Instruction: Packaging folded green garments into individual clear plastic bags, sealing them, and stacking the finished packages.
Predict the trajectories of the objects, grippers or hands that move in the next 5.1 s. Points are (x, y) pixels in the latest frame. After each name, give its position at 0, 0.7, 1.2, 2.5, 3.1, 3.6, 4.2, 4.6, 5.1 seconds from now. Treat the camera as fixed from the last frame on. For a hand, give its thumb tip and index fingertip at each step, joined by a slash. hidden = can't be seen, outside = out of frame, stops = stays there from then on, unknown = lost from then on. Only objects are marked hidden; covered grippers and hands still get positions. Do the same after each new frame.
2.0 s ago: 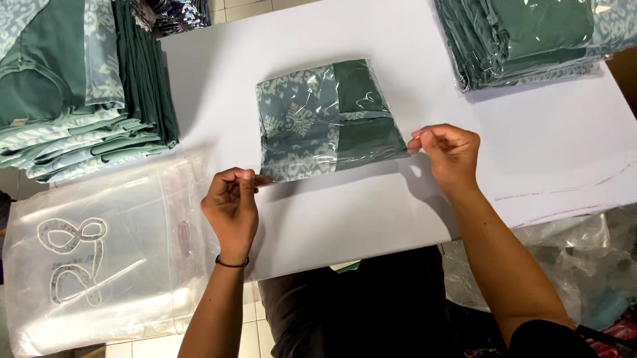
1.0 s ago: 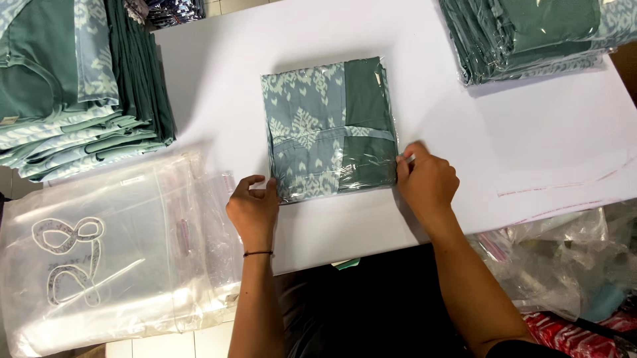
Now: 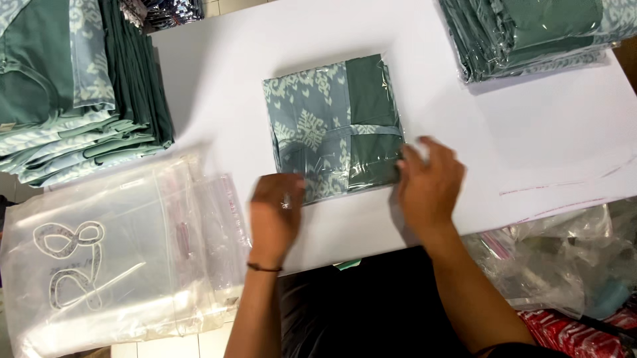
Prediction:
bagged green patterned garment: (333, 127) (337, 125) (335, 132) (334, 144) (335, 141) (346, 152) (452, 77) outside outside
left hand: (291, 181)/(291, 174) (293, 177)/(290, 178) (277, 164)/(277, 163) (327, 136)/(320, 113) (329, 138)/(321, 115) (283, 144)/(268, 162) (387, 19)/(378, 10) outside outside
right hand: (402, 161)/(408, 150) (386, 176)/(391, 159) (311, 193)/(313, 161) (328, 164)/(323, 114) (328, 164)/(325, 113) (390, 142)/(412, 118) (507, 121)/(489, 120) outside outside/(618, 0)

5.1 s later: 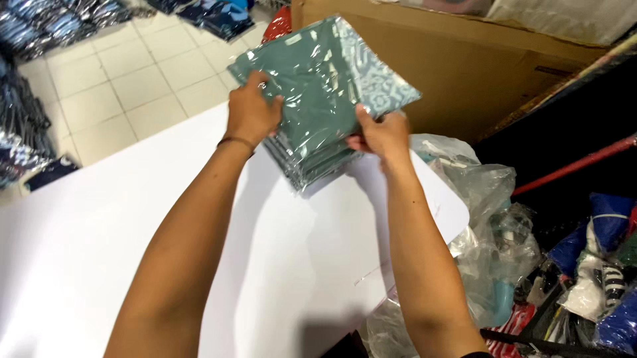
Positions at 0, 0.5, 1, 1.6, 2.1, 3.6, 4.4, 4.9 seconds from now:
bagged green patterned garment: (320, 87) (288, 103) (284, 150) stops
left hand: (285, 103)/(267, 86) (278, 112)/(256, 89) (89, 332)/(71, 323) outside outside outside outside outside
right hand: (364, 111)/(364, 119) (282, 133)/(282, 112) (176, 253)/(162, 236) outside outside outside outside outside

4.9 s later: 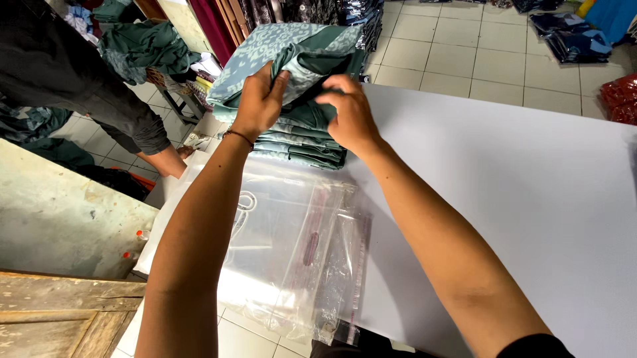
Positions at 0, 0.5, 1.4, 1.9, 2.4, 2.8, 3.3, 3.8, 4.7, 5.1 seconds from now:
folded green patterned garment: (286, 66) (321, 101) (501, 240) (480, 241) (487, 252) (489, 250) (516, 246) (515, 248) (422, 244) (426, 247)
left hand: (287, 72)/(283, 83) (331, 148)/(349, 136) (458, 164)/(468, 159) (433, 212)/(412, 228) (459, 256)/(417, 243) (480, 254)/(425, 242) (504, 258)/(488, 253) outside/(519, 289) (344, 258)/(346, 261) (335, 254)/(339, 253)
right hand: (334, 117)/(318, 108) (364, 77)/(330, 73) (630, 298)/(566, 254) (527, 262)/(541, 251) (525, 265)/(533, 257) (523, 274)/(535, 253) (528, 224)/(532, 230) (484, 262)/(522, 228) (414, 256)/(432, 222) (419, 257)/(437, 229)

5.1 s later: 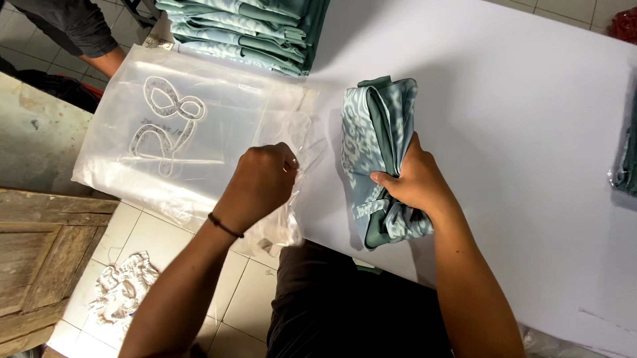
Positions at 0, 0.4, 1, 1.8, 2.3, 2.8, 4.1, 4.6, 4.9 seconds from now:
folded green patterned garment: (383, 162) (388, 162) (401, 158) (406, 157) (405, 158) (396, 154) (323, 167) (501, 187) (531, 214)
clear plastic bag: (289, 169) (318, 168) (324, 174) (194, 122) (89, 84) (236, 151) (227, 158) (340, 134) (396, 132)
left hand: (282, 165)/(286, 164) (312, 165)/(302, 143) (329, 188)/(331, 182) (144, 104)/(160, 90) (123, 80)/(116, 65) (295, 169)/(283, 159) (208, 138)/(203, 124) (394, 136)/(416, 108) (438, 174)/(458, 162)
right hand: (374, 173)/(400, 144) (378, 174)/(405, 138) (391, 174)/(408, 100) (396, 173)/(419, 104) (397, 174)/(423, 102) (395, 172)/(402, 104) (347, 173)/(293, 159) (528, 222)/(511, 132) (560, 249)/(547, 173)

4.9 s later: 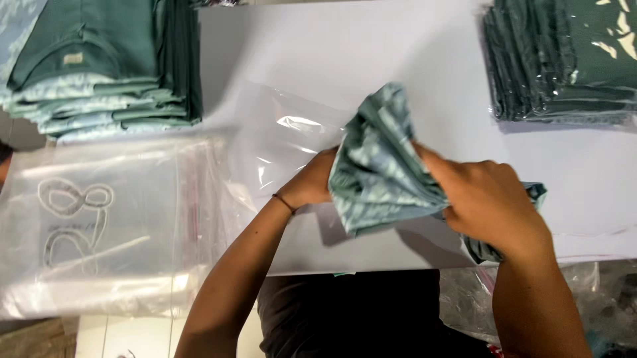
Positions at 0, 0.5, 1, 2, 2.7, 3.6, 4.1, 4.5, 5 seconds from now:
folded green patterned garment: (423, 179) (388, 206) (396, 191) (377, 140) (375, 154) (372, 123) (389, 110) (378, 99) (379, 100)
clear plastic bag: (294, 149) (294, 153) (303, 119) (350, 96) (351, 100) (370, 100) (377, 100) (382, 89) (386, 94)
left hand: (345, 171)/(356, 155) (317, 169)/(345, 145) (304, 173)/(339, 151) (261, 97)/(276, 75) (333, 149)/(345, 140) (428, 200)/(416, 201) (304, 111)/(320, 97) (326, 145)/(349, 132) (372, 211)/(328, 157)
right hand: (457, 199)/(418, 141) (405, 199)/(361, 190) (409, 189)/(364, 173) (391, 187)/(394, 118) (382, 184)/(395, 128) (378, 173)/(384, 130) (398, 166)/(427, 87) (392, 144)/(419, 71) (383, 143)/(407, 66)

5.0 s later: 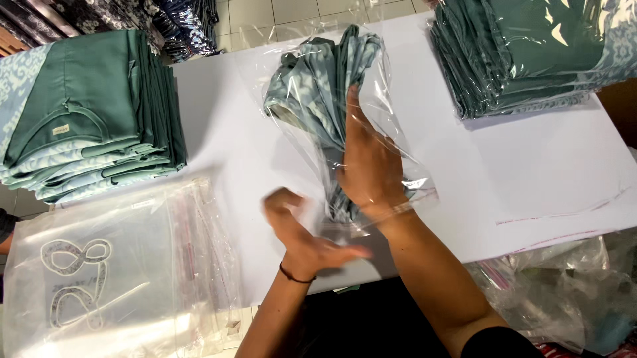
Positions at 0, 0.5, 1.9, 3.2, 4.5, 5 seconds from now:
folded green patterned garment: (336, 119) (341, 116) (331, 130) (334, 133) (343, 145) (343, 147)
clear plastic bag: (338, 114) (341, 119) (332, 135) (335, 131) (342, 143) (341, 147)
left hand: (340, 221)/(296, 178) (373, 260)/(352, 224) (410, 177)/(417, 170) (363, 176)/(374, 177) (383, 186)/(385, 190) (382, 198)/(381, 207)
right hand: (349, 157)/(354, 87) (355, 153)/(355, 88) (340, 144)/(341, 106) (337, 155)/(339, 117) (310, 132)/(311, 106) (286, 141)/(284, 106)

